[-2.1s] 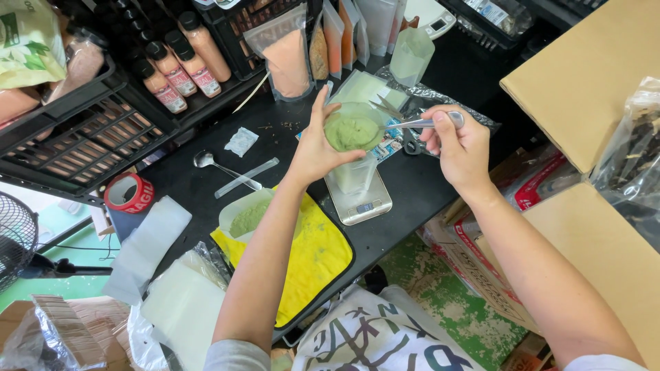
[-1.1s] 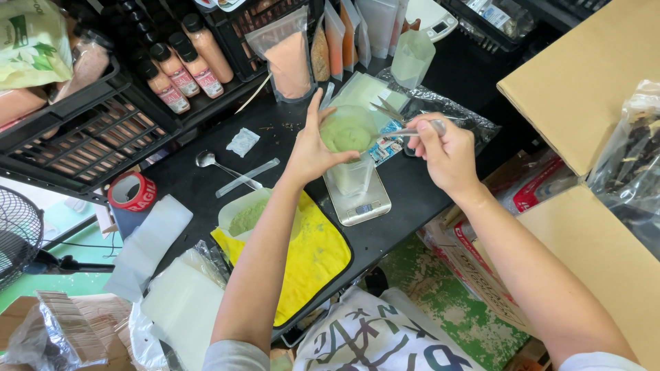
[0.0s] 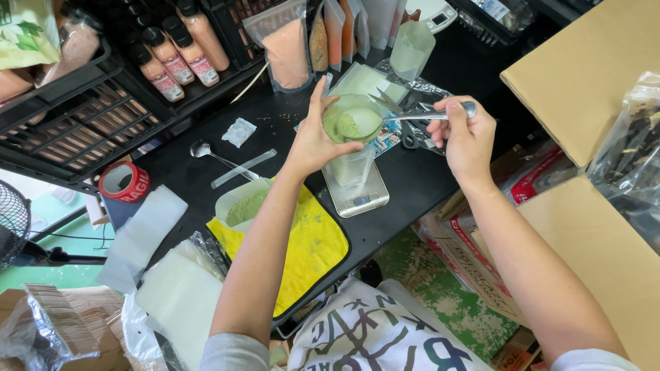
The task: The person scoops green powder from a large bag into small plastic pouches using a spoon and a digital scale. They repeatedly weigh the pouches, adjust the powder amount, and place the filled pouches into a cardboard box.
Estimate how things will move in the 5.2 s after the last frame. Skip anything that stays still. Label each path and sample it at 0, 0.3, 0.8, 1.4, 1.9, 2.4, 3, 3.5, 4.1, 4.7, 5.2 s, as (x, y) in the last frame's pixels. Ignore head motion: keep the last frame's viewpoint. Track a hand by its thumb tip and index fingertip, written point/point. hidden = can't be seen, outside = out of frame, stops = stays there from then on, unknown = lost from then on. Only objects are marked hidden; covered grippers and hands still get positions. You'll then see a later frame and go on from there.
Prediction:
right hand: (454, 102)/(434, 108) (460, 102)/(442, 104) (453, 100)/(435, 107) (457, 101)/(440, 108) (459, 102)/(440, 109) (458, 104)/(438, 108) (460, 104)/(441, 108) (455, 108)/(436, 113) (466, 106)/(448, 107) (457, 107)/(439, 111) (458, 108)/(439, 113)

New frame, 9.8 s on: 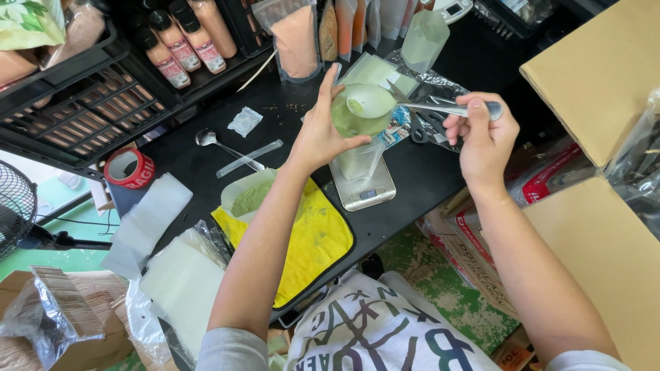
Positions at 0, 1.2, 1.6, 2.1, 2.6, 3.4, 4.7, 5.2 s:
clear plastic funnel: (361, 111) (362, 111) (361, 109) (293, 129) (228, 186) (205, 205) (260, 246) (260, 246)
large metal spoon: (421, 106) (419, 110) (411, 118) (358, 129) (269, 190) (309, 125) (279, 172) (279, 172)
left hand: (370, 141)/(333, 64) (371, 142)/(335, 64) (370, 140)/(332, 62) (316, 161)/(238, 81) (259, 206)/(184, 155) (225, 218)/(161, 212) (326, 197)/(344, 181) (375, 187)/(374, 159)
right hand: (476, 100)/(457, 102) (469, 103)/(453, 105) (462, 104)/(442, 112) (414, 104)/(399, 113) (282, 204)/(277, 206) (367, 116)/(353, 119) (311, 247)/(298, 218) (404, 163)/(392, 136)

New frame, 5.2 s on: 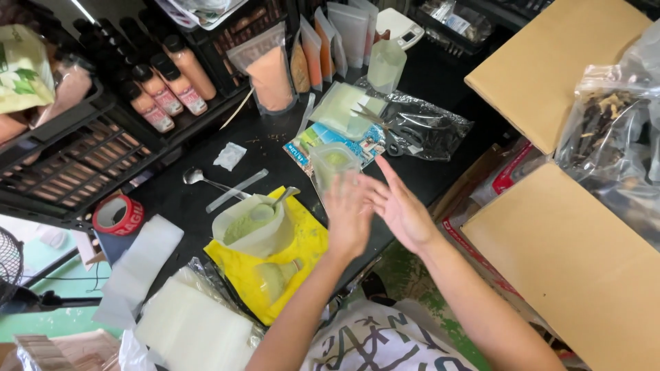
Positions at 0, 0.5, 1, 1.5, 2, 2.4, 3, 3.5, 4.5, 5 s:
small pouch with green powder: (336, 165) (336, 180) (322, 227) (321, 251) (322, 269) (318, 270) (332, 256) (415, 208) (392, 243) (392, 243)
left hand: (372, 205)/(367, 179) (312, 170)/(313, 169) (300, 225)/(301, 225) (306, 235)/(306, 235) (307, 243)/(306, 242) (303, 242)/(300, 244) (308, 227)/(307, 228) (379, 178)/(375, 181) (267, 315)/(267, 315) outside/(239, 366)
right hand: (395, 179)/(380, 156) (357, 173)/(354, 173) (347, 214)/(344, 216) (328, 242)/(320, 216) (310, 238)/(317, 234) (324, 238)/(330, 233) (359, 218)/(366, 216) (440, 185)/(450, 187) (280, 325)/(281, 310) (243, 347)/(245, 340)

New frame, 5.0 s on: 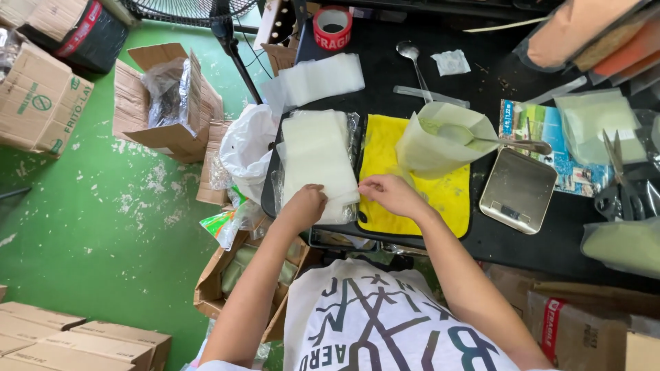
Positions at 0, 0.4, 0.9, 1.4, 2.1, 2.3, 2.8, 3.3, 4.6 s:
empty translucent pouch: (320, 165) (331, 162) (343, 148) (344, 122) (328, 127) (328, 132) (351, 124) (367, 134) (359, 136)
left hand: (324, 202)/(325, 199) (346, 185)/(347, 183) (343, 168)/(348, 169) (331, 135)/(327, 133) (291, 126)/(278, 122) (286, 127)/(272, 122) (302, 118)/(302, 121) (318, 135)/(325, 134) (297, 125)/(297, 125)
right hand: (360, 190)/(358, 188) (349, 180)/(338, 188) (346, 169)/(340, 173) (343, 147)/(339, 147) (357, 148)/(359, 140) (350, 156)/(360, 149) (375, 152)/(376, 117) (390, 159)/(386, 128) (394, 141)/(394, 131)

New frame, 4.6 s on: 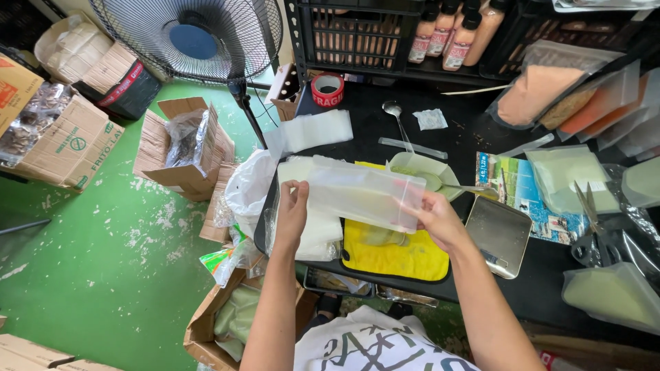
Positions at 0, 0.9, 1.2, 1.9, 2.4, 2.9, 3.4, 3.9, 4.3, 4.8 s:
clear plastic funnel: (382, 235) (382, 235) (373, 227) (408, 172) (385, 189) (391, 185) (384, 187) (386, 188) (386, 188) (392, 196)
large metal spoon: (457, 187) (457, 187) (457, 187) (457, 187) (458, 198) (452, 199) (453, 192) (453, 196) (463, 195) (481, 193)
empty translucent pouch: (361, 194) (332, 201) (329, 199) (376, 217) (373, 232) (378, 233) (374, 234) (375, 235) (376, 234) (376, 241)
left hand: (303, 183)/(304, 182) (339, 220)/(335, 177) (341, 219)/(316, 172) (393, 237)/(366, 183) (392, 232)/(356, 192) (393, 233)/(359, 195) (389, 235)/(351, 197) (389, 235)/(352, 197) (388, 233)/(354, 198) (393, 241)/(359, 205)
right hand: (393, 201)/(394, 191) (370, 205)/(369, 196) (382, 239)/(380, 236) (420, 206)/(416, 200) (469, 190)/(474, 187) (446, 203)/(443, 204) (473, 187)/(463, 198) (479, 188)/(466, 198) (496, 190)/(480, 196) (522, 190)/(502, 197)

